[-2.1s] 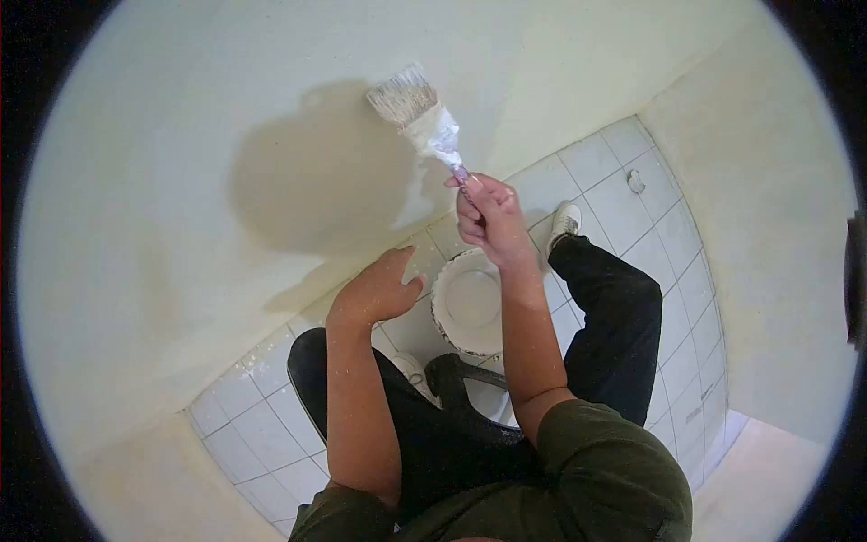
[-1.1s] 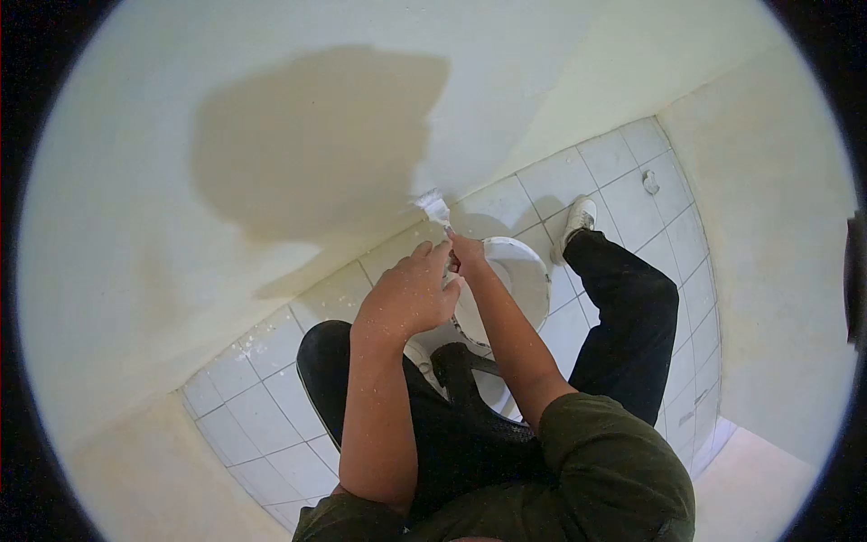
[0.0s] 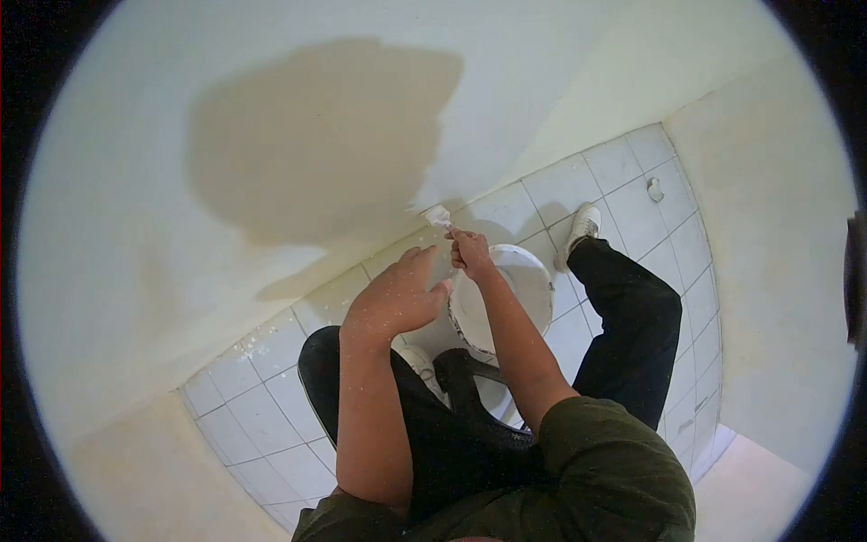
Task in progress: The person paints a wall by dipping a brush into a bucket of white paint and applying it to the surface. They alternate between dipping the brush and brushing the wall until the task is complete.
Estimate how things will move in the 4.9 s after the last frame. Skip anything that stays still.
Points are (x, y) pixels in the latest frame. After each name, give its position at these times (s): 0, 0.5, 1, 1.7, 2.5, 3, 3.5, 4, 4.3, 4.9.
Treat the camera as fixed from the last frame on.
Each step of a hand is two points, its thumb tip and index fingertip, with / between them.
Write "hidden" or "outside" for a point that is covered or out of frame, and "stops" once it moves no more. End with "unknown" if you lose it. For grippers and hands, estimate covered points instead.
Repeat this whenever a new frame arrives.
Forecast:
paint brush coated in white paint: (440, 218) (454, 197) (579, 95) (536, 307) (507, 312) (498, 299) (497, 289) (494, 290) (497, 306) (503, 311)
left hand: (445, 283)/(431, 248) (438, 290)/(421, 251) (433, 291)/(415, 255) (467, 315)/(455, 283) (509, 329)/(502, 296) (505, 326)/(497, 294) (502, 323)/(492, 291) (491, 317)/(483, 285) (499, 318)/(490, 286) (521, 326)/(508, 291)
right hand: (453, 229)/(447, 238) (490, 220)/(472, 229) (667, 226)/(601, 227) (549, 310)/(563, 316) (518, 318)/(518, 313) (506, 315)/(506, 308) (495, 308)/(494, 305) (492, 311)/(494, 307) (498, 321)/(499, 324) (509, 323)/(513, 320)

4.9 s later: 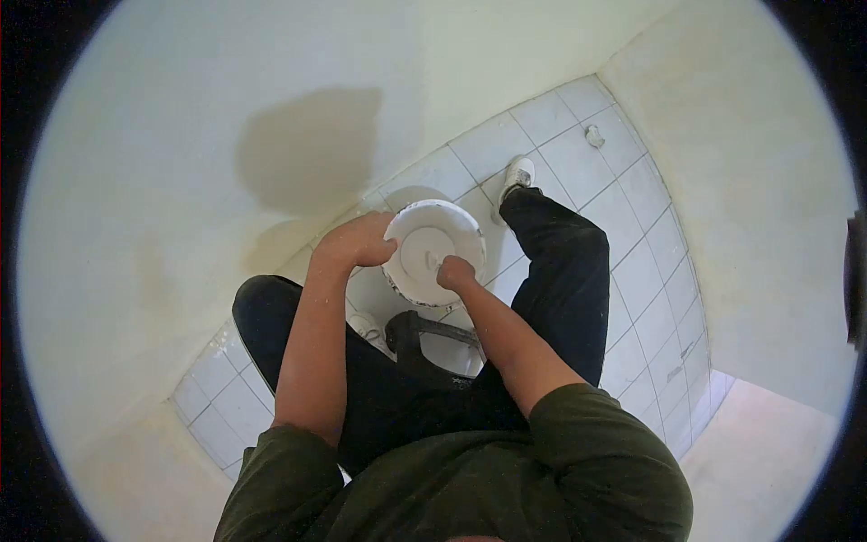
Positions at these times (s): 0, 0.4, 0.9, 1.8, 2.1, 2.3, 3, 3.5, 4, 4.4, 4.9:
paint brush coated in white paint: (433, 263) (435, 265) (417, 195) hidden (377, 12) (393, 75) hidden (375, 91) hidden outside (351, 74)
left hand: (403, 246)/(396, 221) (393, 239)/(390, 212) (324, 176)/(316, 145) (319, 170)/(313, 140) (318, 169)/(314, 134) (327, 168)/(325, 125) (336, 170)/(338, 131) (327, 169)/(331, 134) (321, 173)/(328, 145) stops
right hand: (440, 273)/(446, 271) (444, 267)/(451, 275) (442, 207)/(451, 224) unknown

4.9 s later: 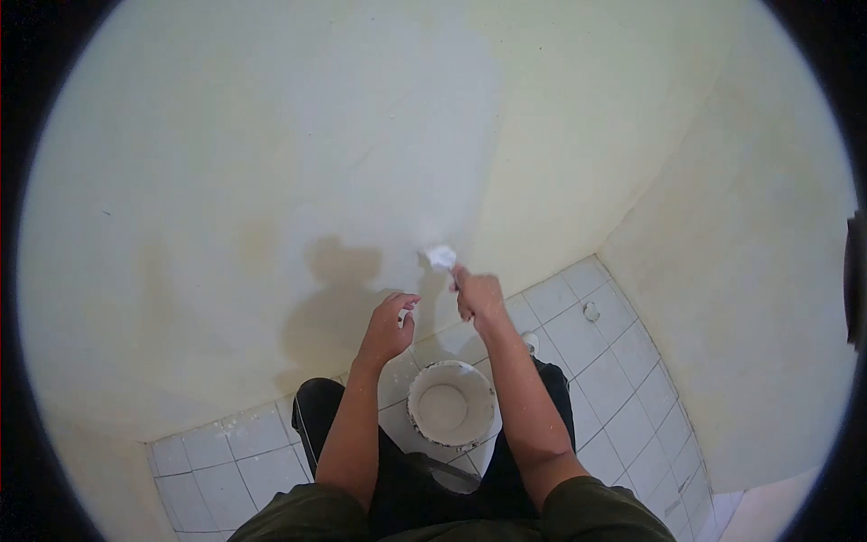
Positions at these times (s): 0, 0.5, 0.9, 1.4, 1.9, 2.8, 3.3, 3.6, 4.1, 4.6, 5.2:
paint brush coated in white paint: (443, 259) (479, 48) (451, 262) (515, 58) (444, 231) outside (423, 239) (434, 157) (417, 1) (403, 258) outside
left hand: (408, 316)/(419, 299) (409, 315)/(417, 298) (408, 316)/(417, 300) (409, 317)/(419, 300) (408, 315)/(417, 300) (420, 355)/(430, 329) (421, 370)/(437, 334) (415, 380)/(430, 347) (390, 363)/(396, 333) (356, 347)/(356, 321) (398, 357)/(397, 315)
right hand: (456, 264)/(453, 293) (504, 83)/(487, 125) (467, 278)/(464, 304) (538, 94)/(519, 131) (454, 260)/(448, 293) outside/(526, 50) (436, 261)/(429, 284) (448, 177)/(442, 200) (439, 32)/(431, 77) (419, 274)/(423, 301) outside/(468, 32)

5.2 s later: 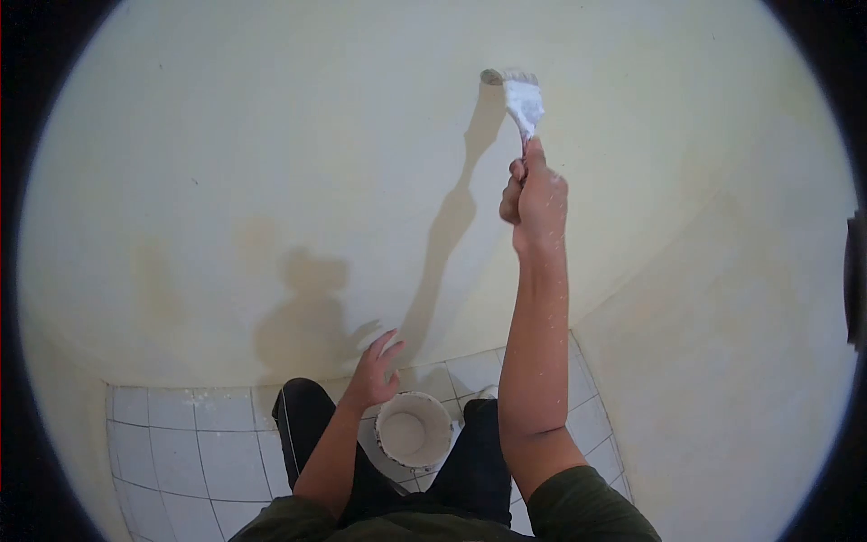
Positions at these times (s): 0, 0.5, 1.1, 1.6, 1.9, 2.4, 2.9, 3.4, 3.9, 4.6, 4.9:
paint brush coated in white paint: (524, 106) (448, 293) (520, 139) (453, 311) (609, 135) (459, 260) (556, 182) (461, 283) (528, 216) (457, 323) (521, 243)
left hand: (394, 374)/(404, 342) (409, 378)/(418, 341) (407, 379)/(414, 341) (440, 348)/(455, 298) (481, 334)/(472, 268) (501, 369)/(494, 306) (494, 383)/(500, 327) (481, 361)/(491, 326) (432, 351)/(448, 331) stops
right hand: (534, 141)/(521, 176) (456, 308)/(454, 331) (526, 173)/(510, 206) (458, 320)/(455, 343) (603, 170)/(587, 215) (462, 285)/(451, 313) (556, 213)/(541, 246) (467, 301)/(459, 327) (535, 238)/(522, 268) (464, 331)/(458, 352) (526, 262)/(516, 290)

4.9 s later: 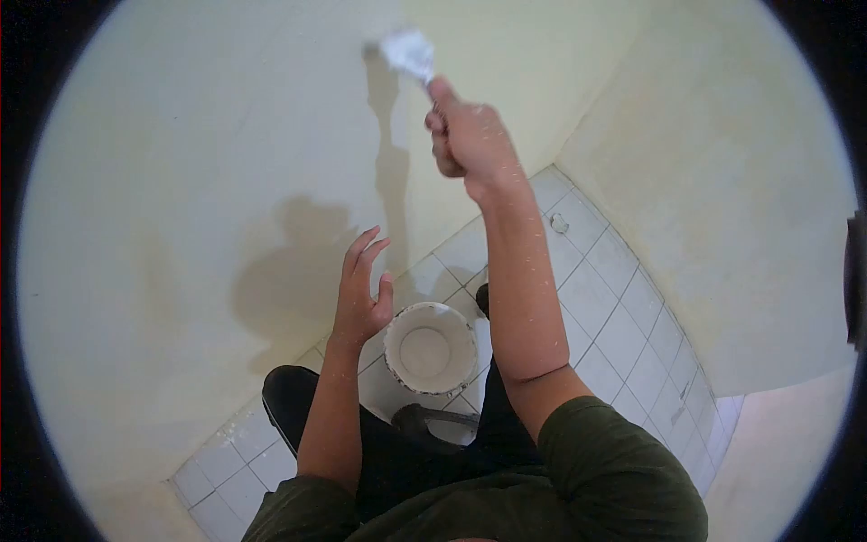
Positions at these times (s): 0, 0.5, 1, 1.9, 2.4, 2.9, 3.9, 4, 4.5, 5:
paint brush coated in white paint: (412, 56) (402, 160) (404, 186) (396, 226) (390, 45) (400, 244) (396, 217) (397, 228) (401, 228) (398, 77)
right hand: (438, 80)/(442, 129) (417, 183)/(417, 222) (418, 194)/(422, 225) (409, 237)/(416, 264) (416, 79)/(420, 133) (406, 245)/(411, 272) (411, 232)/(415, 261) (409, 242)/(413, 269) (410, 233)/(416, 253) (422, 97)/(435, 137)

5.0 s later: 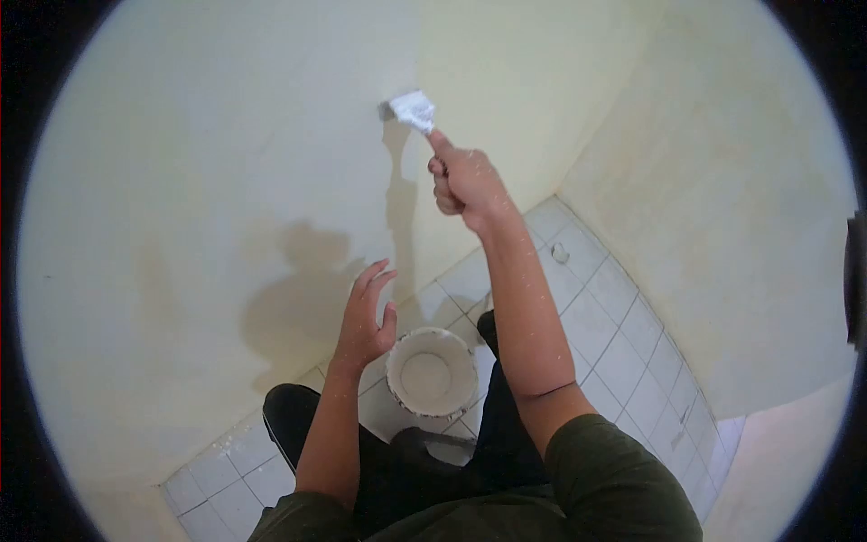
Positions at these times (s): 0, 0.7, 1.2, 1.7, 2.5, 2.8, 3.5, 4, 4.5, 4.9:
paint brush coated in white paint: (415, 112) (398, 168) (443, 304) (451, 343) (438, 364) (441, 360) (437, 365) (435, 363) (436, 386) (437, 385)
left hand: (387, 306)/(394, 273) (389, 305)/(396, 274) (414, 311)/(425, 284) (441, 323)/(453, 299) (417, 353)/(420, 333) (414, 355)/(417, 335) (412, 355)/(413, 336) (413, 355)/(416, 334) (407, 351)/(410, 330) (418, 367)/(419, 344)
right hand: (435, 132)/(446, 170) (410, 196)/(411, 233) (453, 308)/(472, 329) (462, 350)/(460, 351) (443, 374)/(445, 373) (438, 375)/(439, 376) (436, 382)/(437, 382) (434, 374)/(435, 375) (439, 390)/(440, 398) (441, 396)/(445, 400)

